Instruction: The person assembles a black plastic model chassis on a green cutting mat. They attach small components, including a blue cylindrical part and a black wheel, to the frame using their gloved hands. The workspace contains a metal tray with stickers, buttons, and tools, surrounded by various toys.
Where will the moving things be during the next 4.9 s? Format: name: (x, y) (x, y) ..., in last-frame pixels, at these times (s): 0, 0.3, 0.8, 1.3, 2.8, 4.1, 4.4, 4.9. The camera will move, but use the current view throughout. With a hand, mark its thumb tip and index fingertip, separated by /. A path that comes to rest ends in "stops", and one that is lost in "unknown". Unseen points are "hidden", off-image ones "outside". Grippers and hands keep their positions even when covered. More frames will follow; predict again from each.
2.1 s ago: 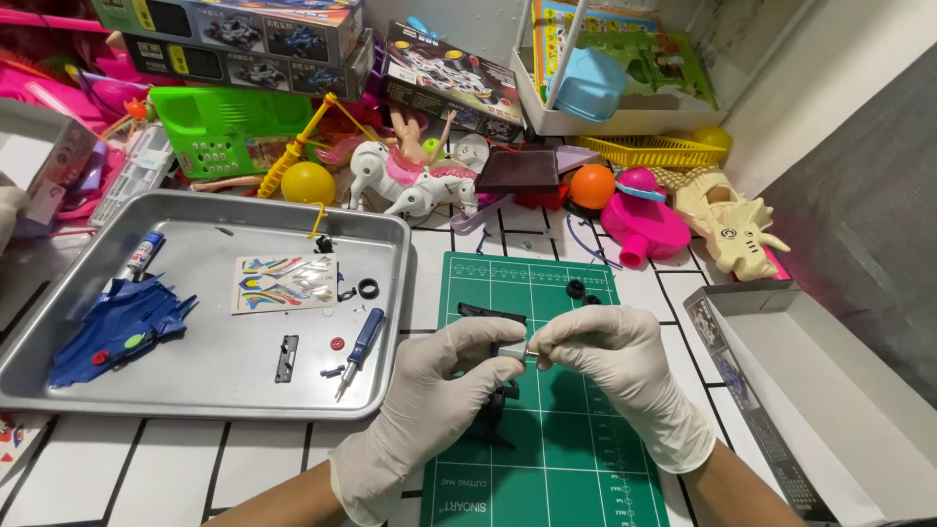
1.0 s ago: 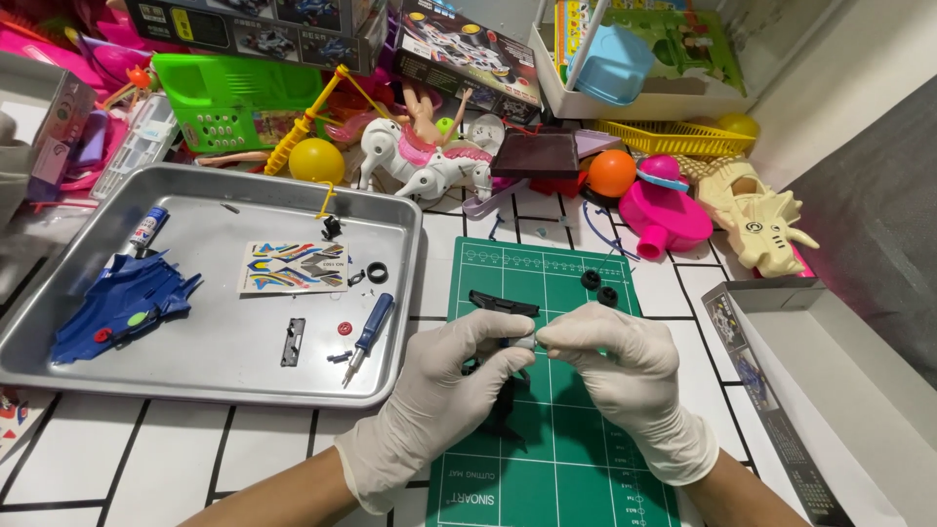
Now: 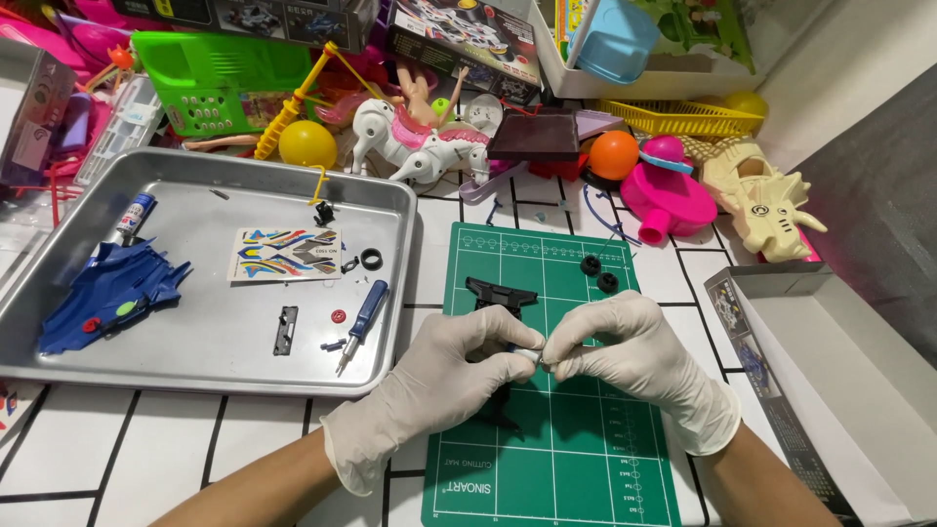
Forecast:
small silver and blue motor: (527, 354) (524, 348) (523, 354) (515, 356) (514, 355) (523, 333) stops
left hand: (532, 368)/(538, 348) (530, 357)/(529, 338) (530, 354)/(536, 336) (520, 365)/(520, 343) (514, 359)/(514, 339) (524, 347)/(535, 319) (524, 343)/(539, 320) (530, 345)/(542, 320)
right hand: (550, 378)/(550, 359) (543, 364)/(544, 345) (533, 370)/(536, 363) (530, 370)/(534, 359) (517, 361)/(528, 359) (548, 352)/(552, 319) (555, 347)/(546, 330) (545, 344)/(538, 329)

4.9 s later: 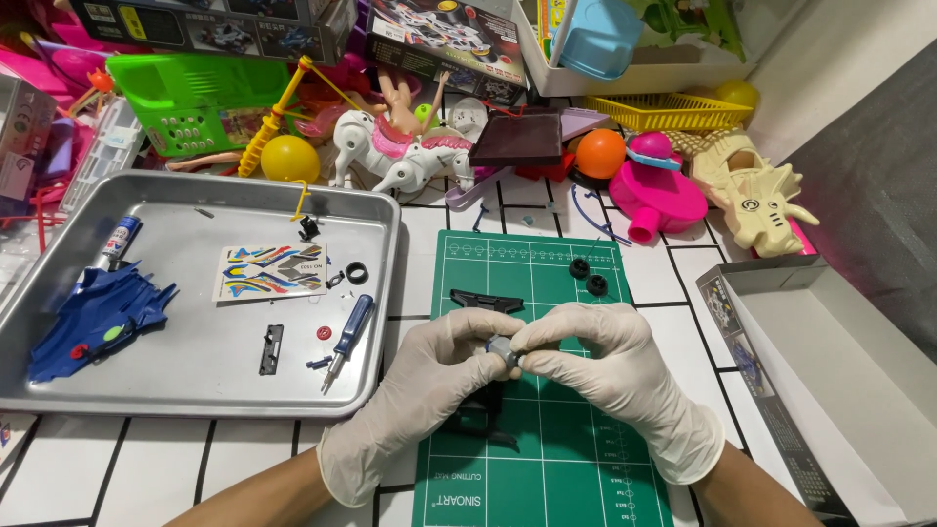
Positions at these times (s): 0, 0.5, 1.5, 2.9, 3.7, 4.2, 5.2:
small silver and blue motor: (501, 348) (494, 352) (495, 324) (503, 340) (496, 352) (496, 360) (495, 352)
left hand: (511, 359)/(524, 333) (503, 362)/(517, 348) (501, 349)/(486, 282) (519, 345)/(528, 312) (506, 363)/(509, 336) (502, 366)/(508, 343) (498, 358)/(502, 333)
right hand: (523, 360)/(515, 344) (512, 351)/(516, 362) (534, 344)/(524, 322) (518, 350)/(517, 334) (514, 354)/(516, 360) (519, 352)/(519, 356) (513, 355)/(512, 347)

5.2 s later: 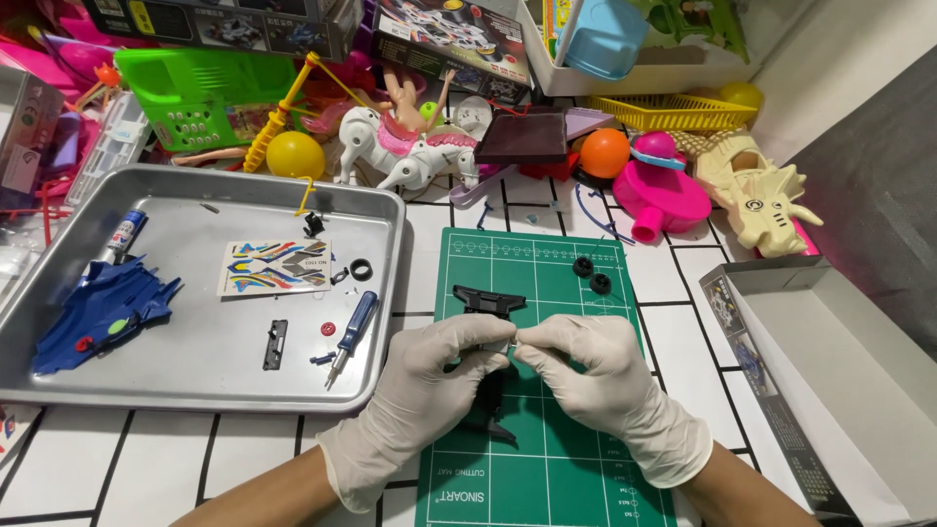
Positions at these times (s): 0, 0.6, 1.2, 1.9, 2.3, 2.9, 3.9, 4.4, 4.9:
small silver and blue motor: (499, 347) (499, 337) (499, 335) (496, 327) (507, 333) (571, 321) (581, 331) stops
left hand: (503, 354)/(507, 328) (510, 350)/(505, 319) (513, 353)/(508, 316) (510, 341)/(505, 308) (513, 350)/(507, 303) (467, 304)/(484, 281) (475, 368)/(464, 361) (476, 363)/(471, 359) (306, 245)/(306, 240)
right hand: (517, 350)/(517, 343) (521, 347)/(518, 329) (528, 343)/(524, 323) (552, 322)/(538, 298) (516, 365)/(499, 311) (574, 339)/(556, 314) (596, 357)/(587, 342) (587, 342)/(587, 330) (577, 311)/(560, 295)

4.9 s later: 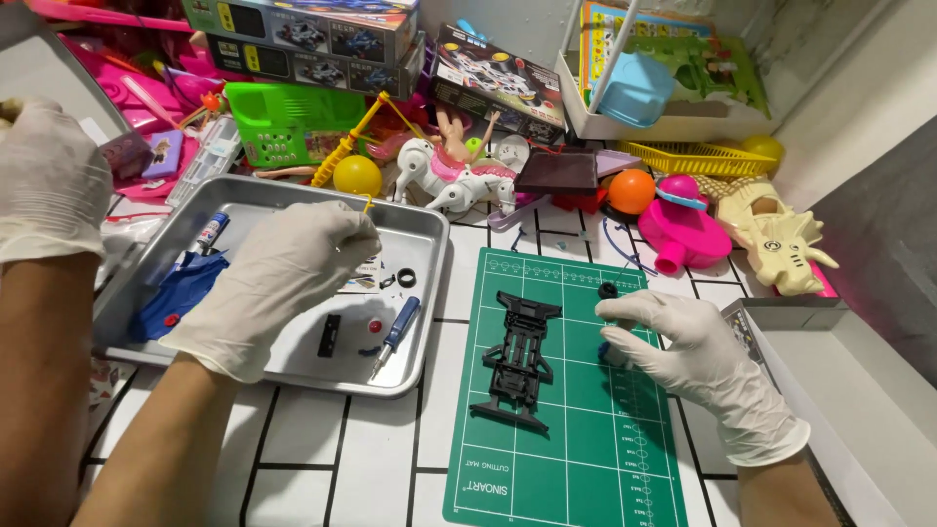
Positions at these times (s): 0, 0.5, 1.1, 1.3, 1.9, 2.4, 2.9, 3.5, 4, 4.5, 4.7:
colorful sticker sheet: (362, 274) (362, 274) (362, 274) (335, 269) (331, 262) (271, 210) (294, 247) (254, 242) stops
left hand: (372, 249)/(371, 245) (324, 235)/(329, 235) (329, 249)/(340, 237) (316, 265)/(322, 263) (330, 291)/(319, 232) (91, 163)/(101, 180) (25, 175)/(37, 180) (90, 168)/(104, 185) (25, 156)/(34, 176) outside outside
right hand: (605, 326)/(591, 310) (643, 293)/(645, 277) (697, 257)/(693, 247) (694, 259)/(693, 248) (681, 260)/(678, 251) (672, 266)/(667, 260) (669, 268)/(662, 261) (650, 279)/(648, 270) (646, 284)/(645, 276) stops

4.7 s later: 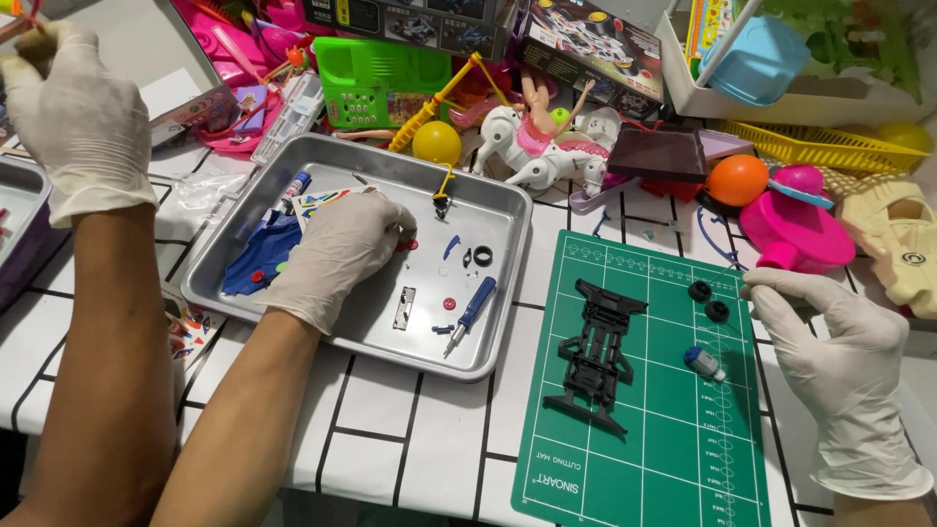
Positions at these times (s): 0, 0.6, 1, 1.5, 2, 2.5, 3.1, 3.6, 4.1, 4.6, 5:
small metal piece: hidden hidden hidden hidden hidden (393, 226) (562, 319) (554, 325) hidden hidden hidden
left hand: (14, 40)/(26, 25) outside/(15, 64) (17, 110)/(29, 71) outside (392, 251)/(402, 241) (395, 244)/(414, 221) (582, 324)/(611, 319) (567, 327)/(574, 311) (625, 363)/(626, 343) (616, 339)/(638, 321) (609, 334)/(636, 293)
right hand: (757, 286)/(756, 274) (724, 298)/(718, 287) (579, 304)/(568, 288) (492, 264)/(485, 262) (517, 245)/(490, 245) (665, 317)/(630, 330) (658, 332)/(635, 344) (637, 341)/(622, 343) (622, 342)/(620, 324) (638, 337)/(624, 317) (627, 349)/(628, 319)

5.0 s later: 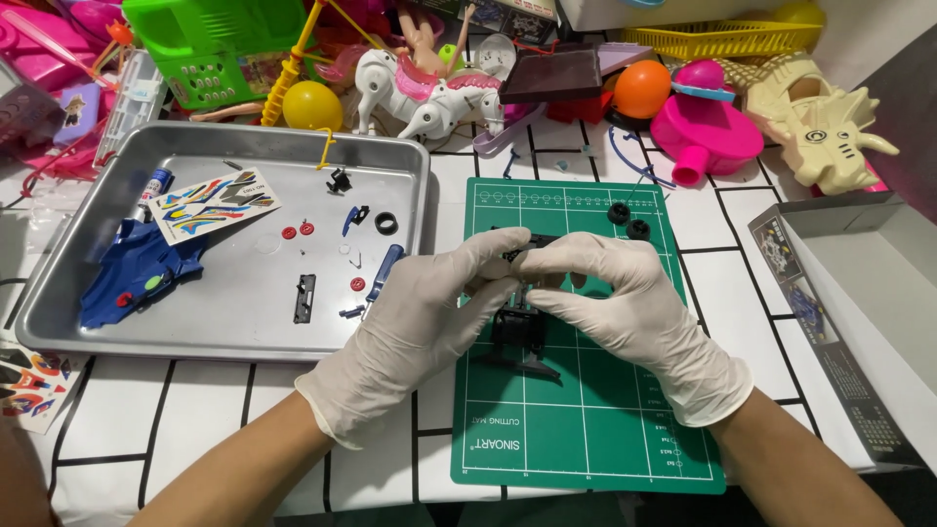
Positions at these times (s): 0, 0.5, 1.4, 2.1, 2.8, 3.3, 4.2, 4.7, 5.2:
black plastic model chassis: (518, 315) (518, 315) (518, 315) (522, 297) (533, 307) (529, 309) (538, 263) stops
left hand: (508, 286)/(521, 235) (518, 294)/(529, 244) (530, 295)/(542, 268) (497, 324)/(477, 312) (518, 332)/(502, 231) (520, 350)/(512, 222) (526, 274)/(552, 279) (519, 265)/(544, 277) (525, 275)/(556, 265)
right hand: (528, 298)/(520, 266) (524, 303)/(523, 279) (533, 299)/(524, 287) (541, 287)/(534, 281) (557, 281)/(553, 281) (546, 285)/(539, 290) (564, 259)/(554, 255) (550, 279)/(544, 273) (543, 285)/(545, 279)

